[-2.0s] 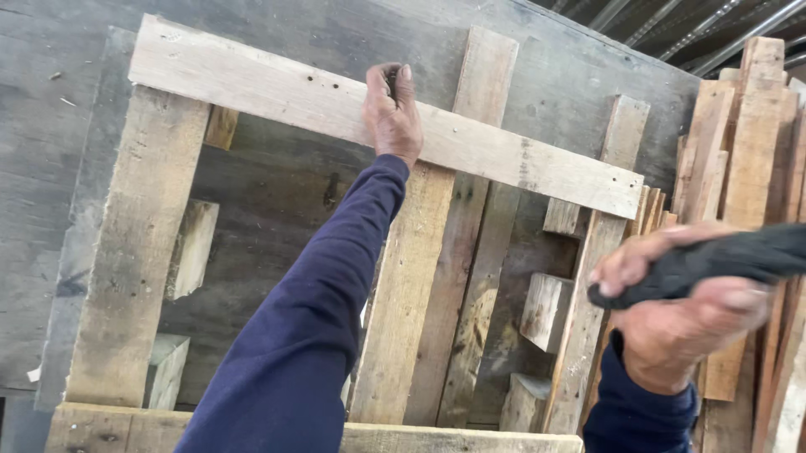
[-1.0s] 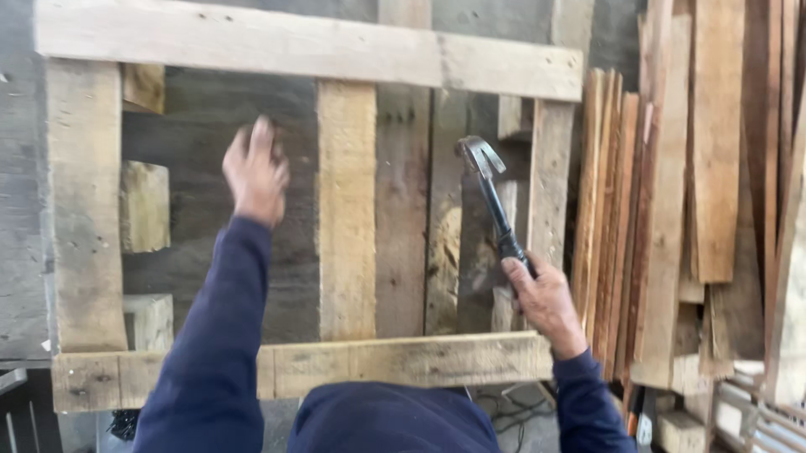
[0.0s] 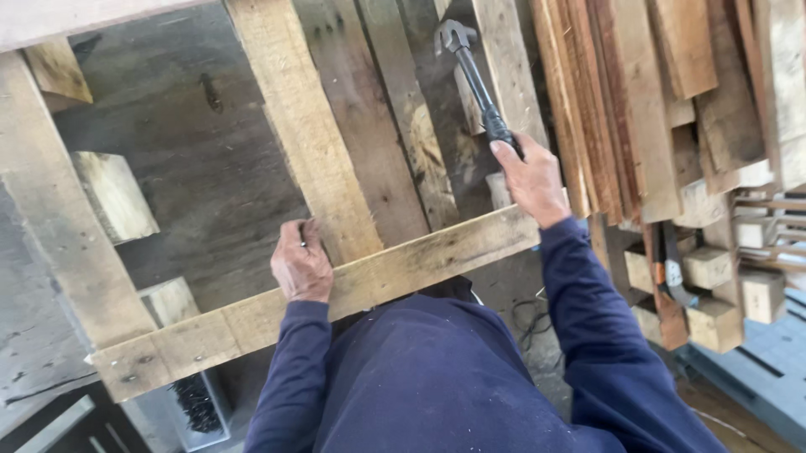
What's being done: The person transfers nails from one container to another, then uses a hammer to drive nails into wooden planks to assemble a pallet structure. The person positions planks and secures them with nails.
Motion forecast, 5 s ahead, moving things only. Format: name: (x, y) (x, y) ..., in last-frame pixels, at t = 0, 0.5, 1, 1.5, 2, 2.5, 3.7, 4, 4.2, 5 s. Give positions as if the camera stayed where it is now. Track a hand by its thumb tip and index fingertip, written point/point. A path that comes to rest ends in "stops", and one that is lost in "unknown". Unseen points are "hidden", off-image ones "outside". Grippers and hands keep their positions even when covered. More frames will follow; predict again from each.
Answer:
black claw hammer: (479, 91) (483, 279) (499, 265) (628, 149) (623, 116) (629, 105) stops
pale yellowish plank: (786, 82) (786, 82) (786, 82) (786, 82) (786, 82) (786, 82) (313, 123) (287, 93) (294, 104) (258, 94)
left hand: (313, 219)/(308, 226) (305, 217)/(306, 216) (304, 222)/(303, 228) (736, 363)/(718, 353) (561, 167)/(577, 174) (591, 154)/(601, 171) (396, 148)/(410, 159) (377, 141)/(386, 151) (387, 100)/(394, 125) (348, 49)/(357, 65)
right hand: (500, 149)/(504, 145) (486, 314)/(488, 300) (501, 310)/(499, 294) (628, 197)/(634, 180) (633, 167)/(640, 147) (766, 77)/(801, 56) (484, 89)/(467, 72) (494, 38)/outside (523, 49)/(540, 24) (517, 6)/(519, 9)

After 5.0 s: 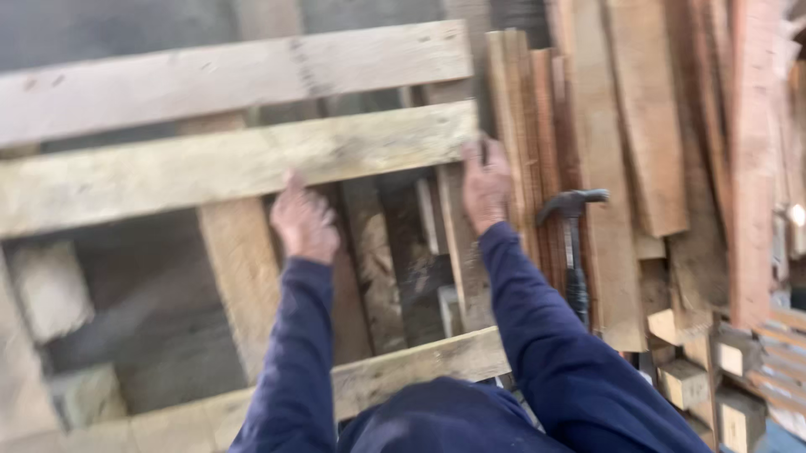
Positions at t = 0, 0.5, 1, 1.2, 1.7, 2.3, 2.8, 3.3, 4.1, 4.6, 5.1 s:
pale yellowish plank: (233, 164) (237, 138) stops
pale pink knotted plank: (753, 138) (753, 138) (766, 147) (760, 158) (284, 193) (243, 245) (239, 239) (241, 250) (260, 223) stops
reddish-brown plank: hidden hidden hidden hidden hidden hidden hidden hidden (735, 157) (705, 109) (663, 146)
left hand: (285, 179)/(294, 194) (463, 241)/(475, 246) (510, 250)/(518, 250) (491, 255)/(498, 256) (344, 276)/(368, 273) (323, 265)/(325, 292) (300, 242)/(309, 251) (298, 253)/(309, 261) (486, 265)/(495, 280) (537, 264)/(535, 275) (551, 263)/(551, 272)
right hand: (466, 148)/(474, 144) (686, 203)/(716, 193) (769, 244)/(775, 233) (757, 258)/(752, 248) (472, 231)/(464, 217) (495, 222)/(517, 204) (483, 202)/(486, 192) (481, 202)/(481, 196) (702, 228)/(712, 218) (712, 222)/(732, 213) (715, 247)/(705, 240)

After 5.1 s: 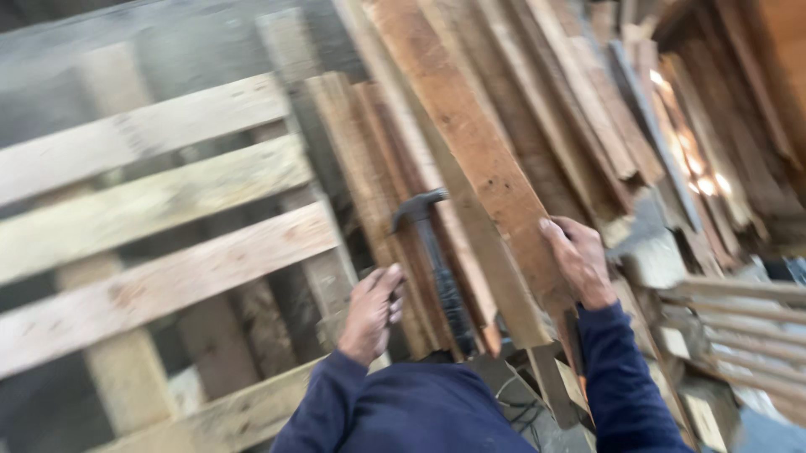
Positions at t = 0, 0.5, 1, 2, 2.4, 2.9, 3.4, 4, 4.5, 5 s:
pale pink knotted plank: (151, 289) (151, 289) (151, 289) (116, 303) (141, 385) (110, 397) stops
reddish-brown plank: (472, 145) (12, 374) (88, 389) (51, 284) (67, 366) (26, 341) (53, 340) (38, 347) (80, 327) (101, 307)
left hand: (392, 268)/(399, 277) (122, 356)/(150, 359) (76, 410)/(101, 418) (60, 316)/(44, 319) (93, 406)/(84, 395) (47, 384)/(22, 363) (24, 337)/(16, 333) (56, 338)/(23, 309) (79, 369)/(30, 314) (92, 345)/(42, 295)
right hand: (541, 224)/(541, 220) (298, 327)/(281, 317) (242, 355)/(236, 322) (206, 301)/(193, 241) (252, 372)/(239, 307) (229, 305)/(206, 267) (262, 270)/(268, 247) (244, 260)/(245, 240) (341, 241)/(358, 229) (348, 223)/(356, 211)

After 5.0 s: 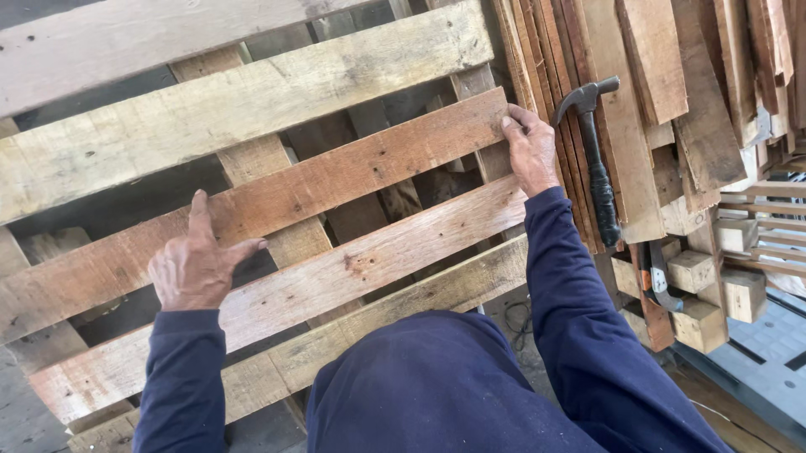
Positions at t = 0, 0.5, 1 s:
reddish-brown plank: (264, 205) (264, 207) (288, 200)
left hand: (265, 244)/(202, 192) (414, 193)/(374, 136) (437, 217)/(390, 162)
right hand: (505, 118)/(506, 105) (500, 120)/(503, 106) (523, 138)/(518, 125)

